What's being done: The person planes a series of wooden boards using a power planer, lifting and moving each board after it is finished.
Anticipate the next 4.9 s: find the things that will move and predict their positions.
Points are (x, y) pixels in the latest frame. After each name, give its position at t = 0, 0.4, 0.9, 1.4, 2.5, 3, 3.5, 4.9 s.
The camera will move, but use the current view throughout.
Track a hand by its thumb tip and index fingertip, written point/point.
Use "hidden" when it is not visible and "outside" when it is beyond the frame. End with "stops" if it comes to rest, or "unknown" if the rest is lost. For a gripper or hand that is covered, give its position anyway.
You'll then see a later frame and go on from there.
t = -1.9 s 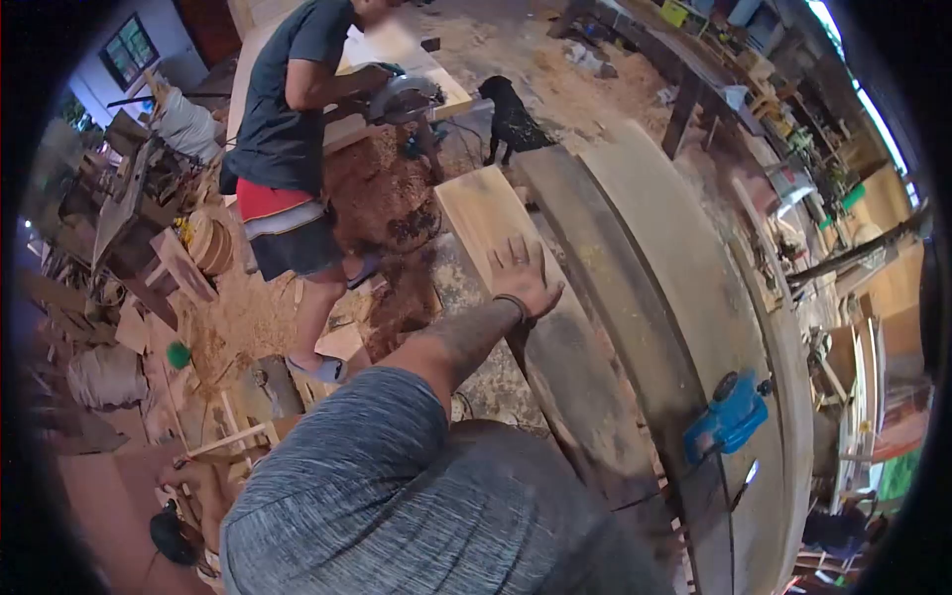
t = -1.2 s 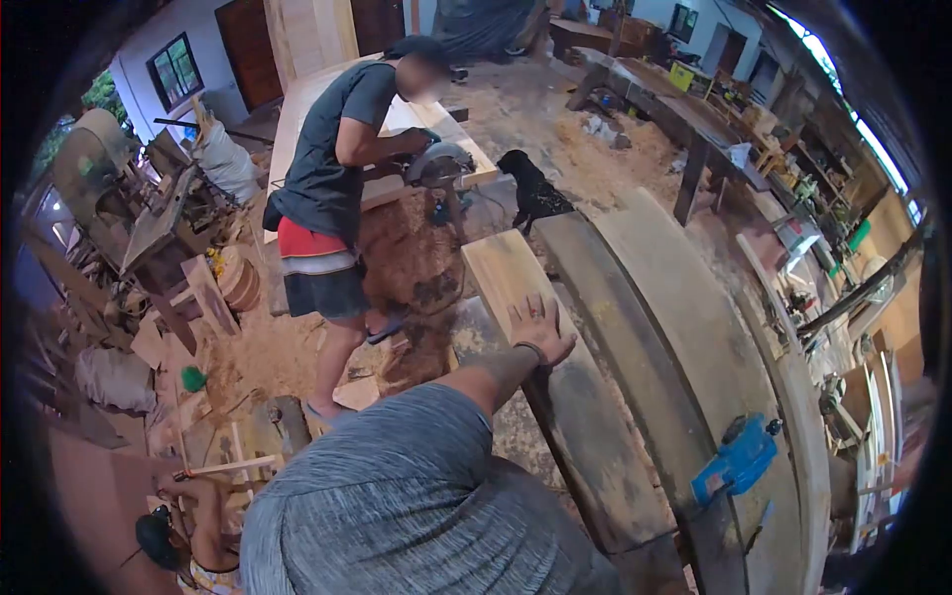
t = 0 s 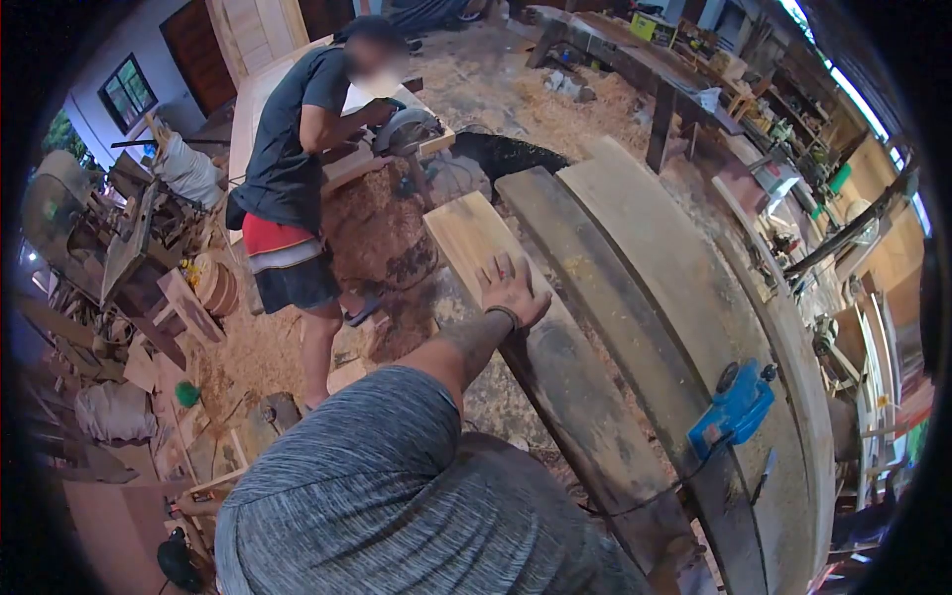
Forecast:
right hand: (684, 539)/(699, 542) (695, 520)/(711, 521) (692, 522)/(708, 524) (686, 523)/(703, 525) (687, 527)/(707, 529) (685, 536)/(704, 541) (614, 531)/(628, 514) (668, 538)/(687, 515)

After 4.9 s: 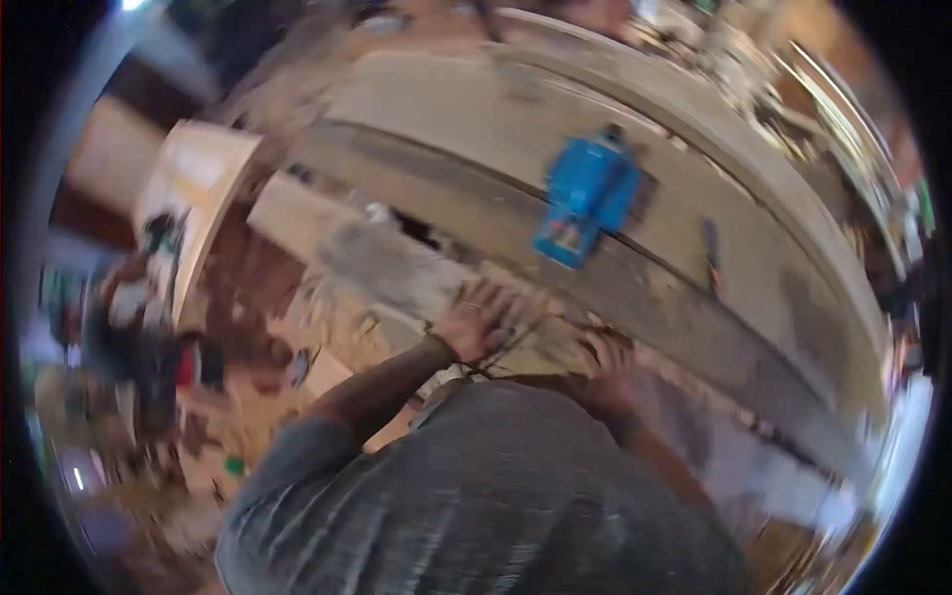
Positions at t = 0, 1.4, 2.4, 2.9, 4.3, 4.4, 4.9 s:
blue power planer: (588, 193) (421, 248) (354, 241) (326, 259) (260, 216) (281, 225) (278, 215)
left hand: (505, 337)/(507, 292) (339, 337)/(337, 348) (318, 194)/(317, 191) (310, 309)/(318, 316) (317, 346)/(325, 356) (328, 349)/(332, 356) (326, 313)/(337, 322)
right hand: (569, 378)/(580, 342) (408, 230)/(417, 232) (319, 224)/(329, 232) (308, 254)/(317, 259) (234, 202)/(252, 208) (258, 212)/(272, 219) (254, 201)/(270, 207)

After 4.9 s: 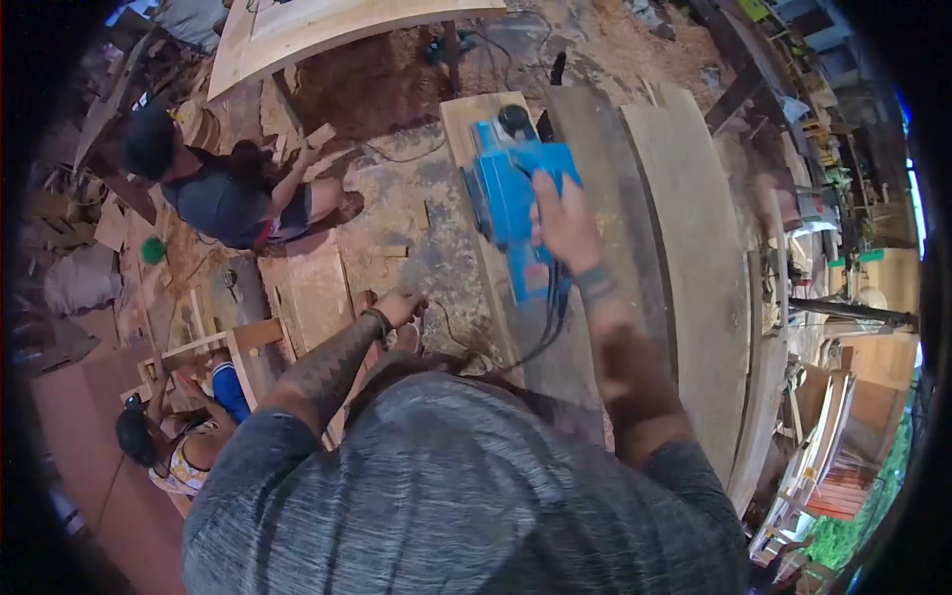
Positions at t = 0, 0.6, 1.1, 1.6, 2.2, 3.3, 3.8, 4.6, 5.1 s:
blue power planer: (522, 201) (494, 126) (554, 269) (507, 144) (522, 166) (540, 159) (513, 104) (523, 210) (485, 103)
left hand: (423, 293)/(424, 307) (362, 325)/(360, 339) (413, 312)/(408, 321) (372, 323)/(367, 335) (396, 281)/(399, 293) (381, 335)/(377, 335) (395, 327)/(385, 330) (389, 333)/(393, 329) (375, 333)/(368, 336)
right hand: (538, 176)/(538, 197) (498, 73)/(502, 103) (580, 269)/(570, 273) (519, 99)/(522, 130) (537, 128)/(535, 155) (553, 119)/(554, 143) (528, 53)/(525, 83) (543, 192)/(544, 210) (493, 48)/(488, 72)

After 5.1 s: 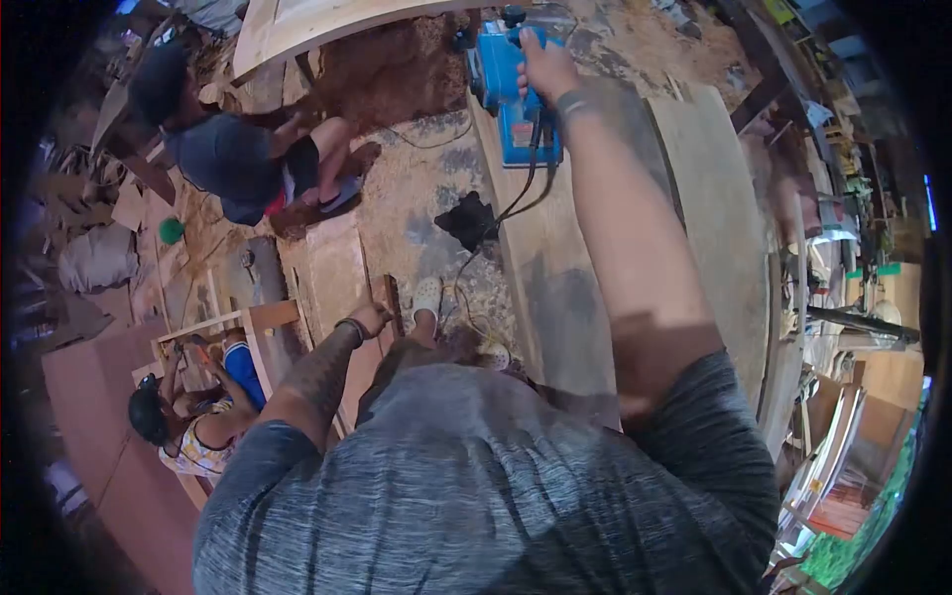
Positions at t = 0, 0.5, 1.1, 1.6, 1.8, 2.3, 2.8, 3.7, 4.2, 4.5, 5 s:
blue power planer: (515, 86) (557, 305) (497, 129) (522, 220) (546, 295) (511, 187) (487, 117) (607, 392) (595, 489) (626, 515) (698, 479)
left hand: (393, 315)/(386, 319) (397, 313)/(395, 312) (397, 313)/(391, 317) (385, 317)/(378, 319) (397, 299)/(393, 304) (385, 318)/(384, 316) (398, 301)/(393, 306) (623, 314)/(634, 297) (604, 434)/(606, 426) (656, 489)/(667, 490) (621, 375)/(637, 339)
right hand: (524, 32)/(518, 56) (575, 330)/(572, 317) (500, 84)/(507, 109) (543, 216)/(538, 227) (565, 326)/(564, 313) (528, 178)/(527, 194) (494, 83)/(499, 107) (617, 409)/(649, 398) (585, 507)/(615, 491) (618, 531)/(644, 519) (716, 481)/(714, 478)

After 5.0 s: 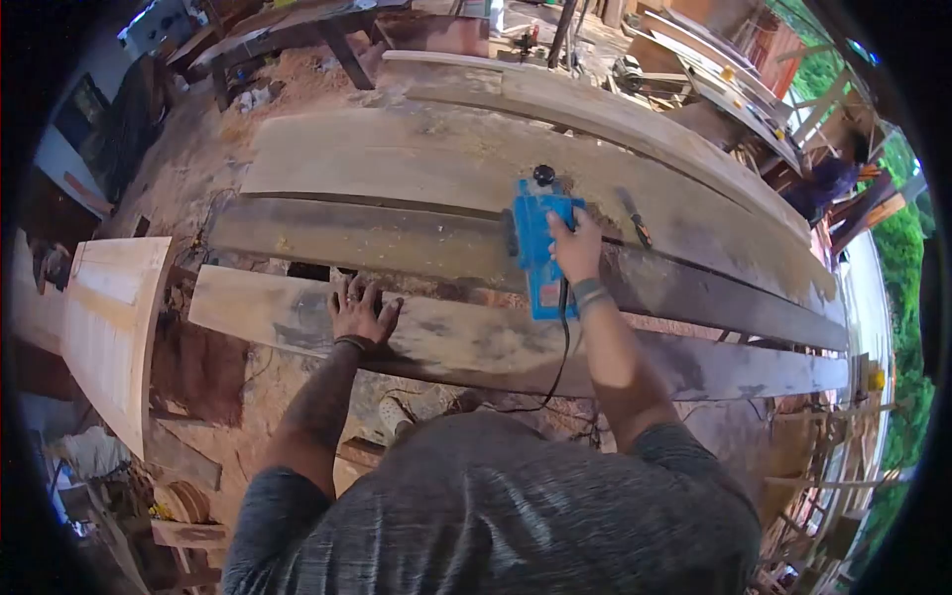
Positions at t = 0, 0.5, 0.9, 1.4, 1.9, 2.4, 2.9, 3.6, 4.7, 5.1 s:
blue power planer: (544, 238) (545, 228) (551, 231) (555, 227) (542, 231) (549, 230) (551, 229) (533, 230) (222, 314) (209, 301)
left hand: (395, 306)/(374, 281) (395, 304)/(376, 280) (396, 305)/(376, 280) (389, 302)/(372, 279) (387, 302)/(368, 282) (341, 347)/(339, 304) (233, 286)/(222, 261) (232, 288)/(220, 264) (195, 306)/(209, 274) (207, 254)/(223, 228)
right hand: (551, 215)/(556, 216) (553, 202)/(559, 203) (544, 161)/(558, 144) (539, 165)/(551, 160) (500, 173)/(508, 151) (556, 192)/(568, 206) (566, 194)/(574, 204) (542, 198)/(546, 206) (221, 305)/(227, 307) (204, 305)/(216, 302)

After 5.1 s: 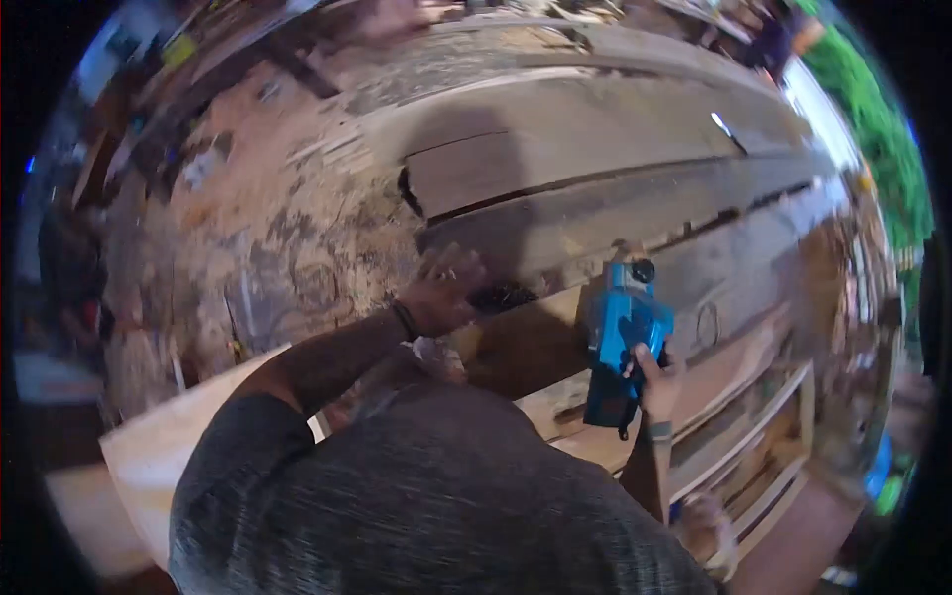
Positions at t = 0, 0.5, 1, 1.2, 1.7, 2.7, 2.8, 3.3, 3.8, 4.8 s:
blue power planer: (628, 342) (564, 357) (537, 340) (518, 302) (501, 206) (485, 222) (488, 221) (503, 205) (500, 211) (520, 232)
left hand: (474, 316)/(480, 270) (508, 197)/(531, 161) (533, 168)/(553, 149) (535, 164)/(555, 148) (530, 152)/(548, 152) (528, 227)/(529, 217) (531, 223)/(531, 212) (533, 191)/(554, 196) (532, 216)/(549, 211) (529, 341)/(578, 356)
right hand: (642, 345)/(647, 333) (564, 354)/(585, 357) (524, 325)/(552, 333) (504, 280)/(533, 292) (482, 165)/(507, 190) (338, 257)/(347, 259) (332, 255)/(340, 254) (324, 275)/(334, 272) (351, 316)/(359, 321) (351, 335)/(350, 339)

